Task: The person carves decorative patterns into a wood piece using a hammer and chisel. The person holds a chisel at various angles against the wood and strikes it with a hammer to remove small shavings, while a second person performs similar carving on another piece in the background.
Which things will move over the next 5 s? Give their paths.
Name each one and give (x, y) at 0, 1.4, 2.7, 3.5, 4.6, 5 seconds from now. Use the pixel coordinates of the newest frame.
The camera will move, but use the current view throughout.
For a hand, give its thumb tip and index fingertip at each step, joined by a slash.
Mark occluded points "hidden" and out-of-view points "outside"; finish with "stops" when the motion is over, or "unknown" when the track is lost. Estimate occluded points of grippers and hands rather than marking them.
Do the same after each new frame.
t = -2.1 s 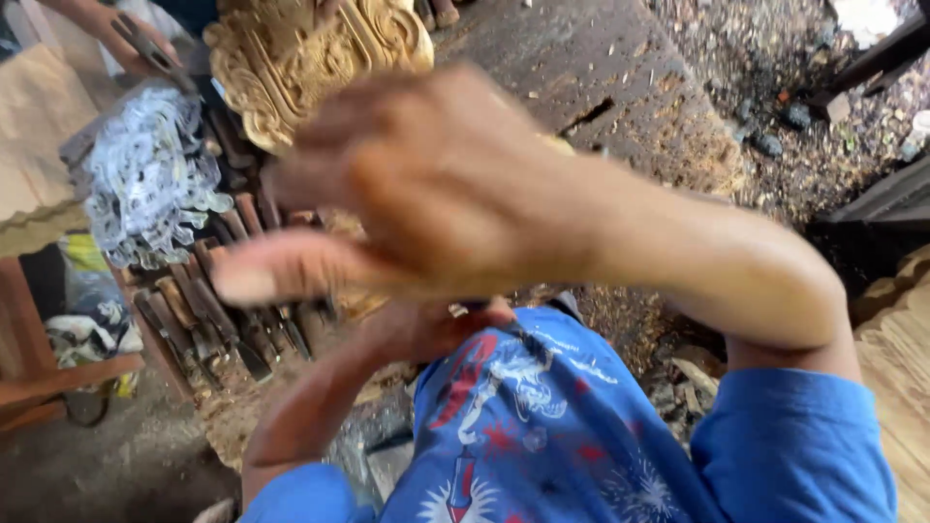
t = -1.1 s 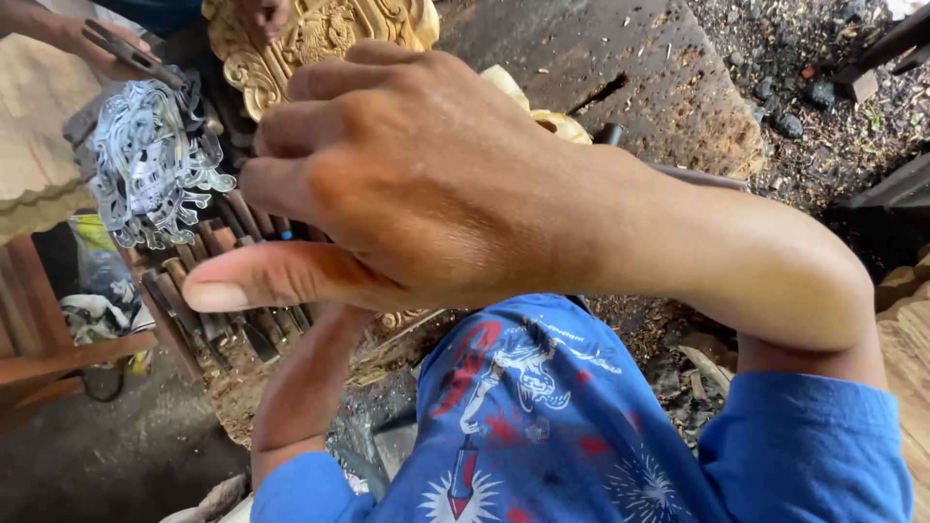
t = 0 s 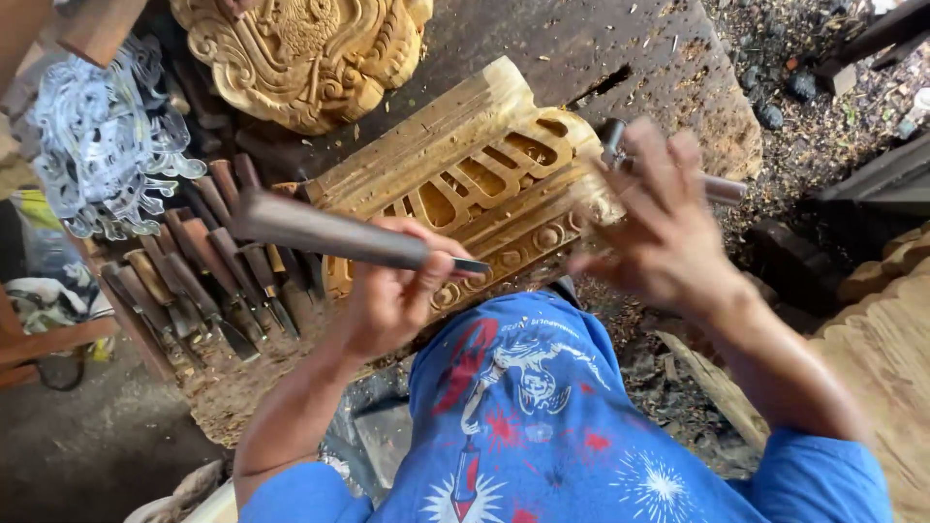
chisel with long reddish-brown handle: (349, 237) hidden hidden (78, 256) (258, 236) (258, 236)
left hand: (444, 260)/(434, 248) (464, 299)/(458, 282) (503, 270)/(492, 254) (215, 266)/(196, 256) (317, 264)/(298, 283) (221, 312)/(226, 297)
right hand: (566, 267)/(564, 208) (294, 423)/(323, 262) (227, 458)/(310, 289) (515, 300)/(495, 270) (545, 284)/(538, 255) (515, 342)/(513, 293)

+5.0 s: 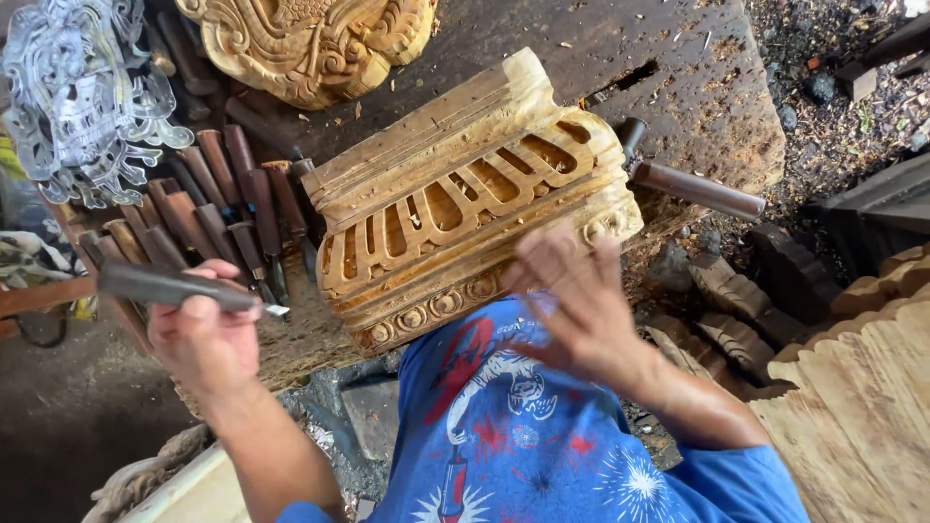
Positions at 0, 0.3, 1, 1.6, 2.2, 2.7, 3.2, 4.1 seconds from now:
narrow chisel with black handle: (189, 291) (385, 308) hidden hidden hidden hidden hidden (421, 299)
left hand: (205, 299)/(210, 283) (414, 309)/(371, 279) (451, 316)/(407, 295) (478, 340)/(444, 306) (477, 347)/(431, 311) (475, 340)/(466, 309) (487, 344)/(474, 319) (458, 290)/(422, 275)
right hand: (517, 344)/(520, 294) (536, 377)/(543, 333) (373, 362)/(352, 327) (396, 370)/(378, 354) (421, 373)/(403, 365) (404, 408)/(394, 375) (398, 394)/(400, 378) (566, 143)/(576, 95)

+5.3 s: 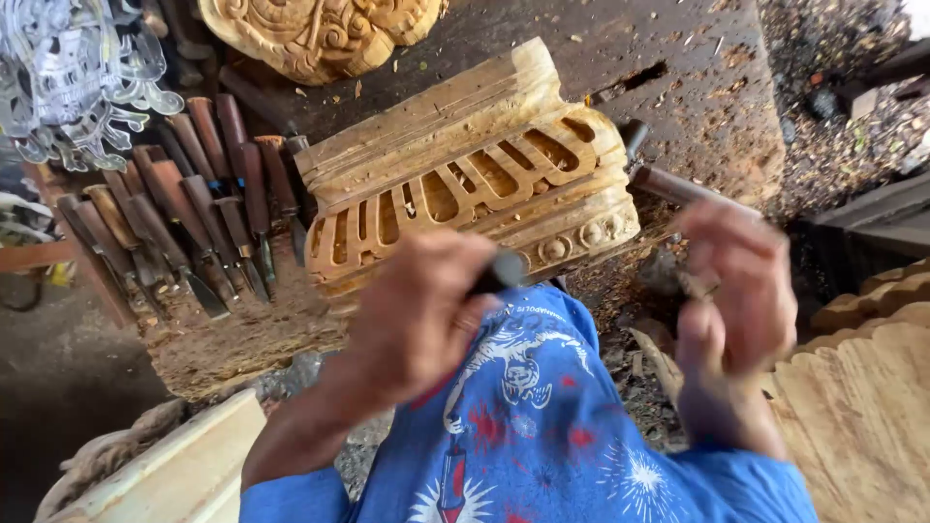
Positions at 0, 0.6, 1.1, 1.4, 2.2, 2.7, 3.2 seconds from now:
narrow chisel with black handle: (497, 273) (593, 323) (597, 339) (595, 333) (598, 323) (599, 343) hidden
left hand: (493, 308)/(481, 279) (627, 346)/(667, 327) (619, 356)/(646, 314) (621, 360)/(638, 313) (613, 328)/(629, 282) (608, 333)/(635, 304) (615, 340)/(636, 311)
right hand: (664, 296)/(678, 264) (616, 365)/(629, 330) (596, 365)/(609, 319) (591, 351)/(601, 324) (595, 344)/(606, 316) (596, 351)/(591, 326) (616, 357)/(613, 336)

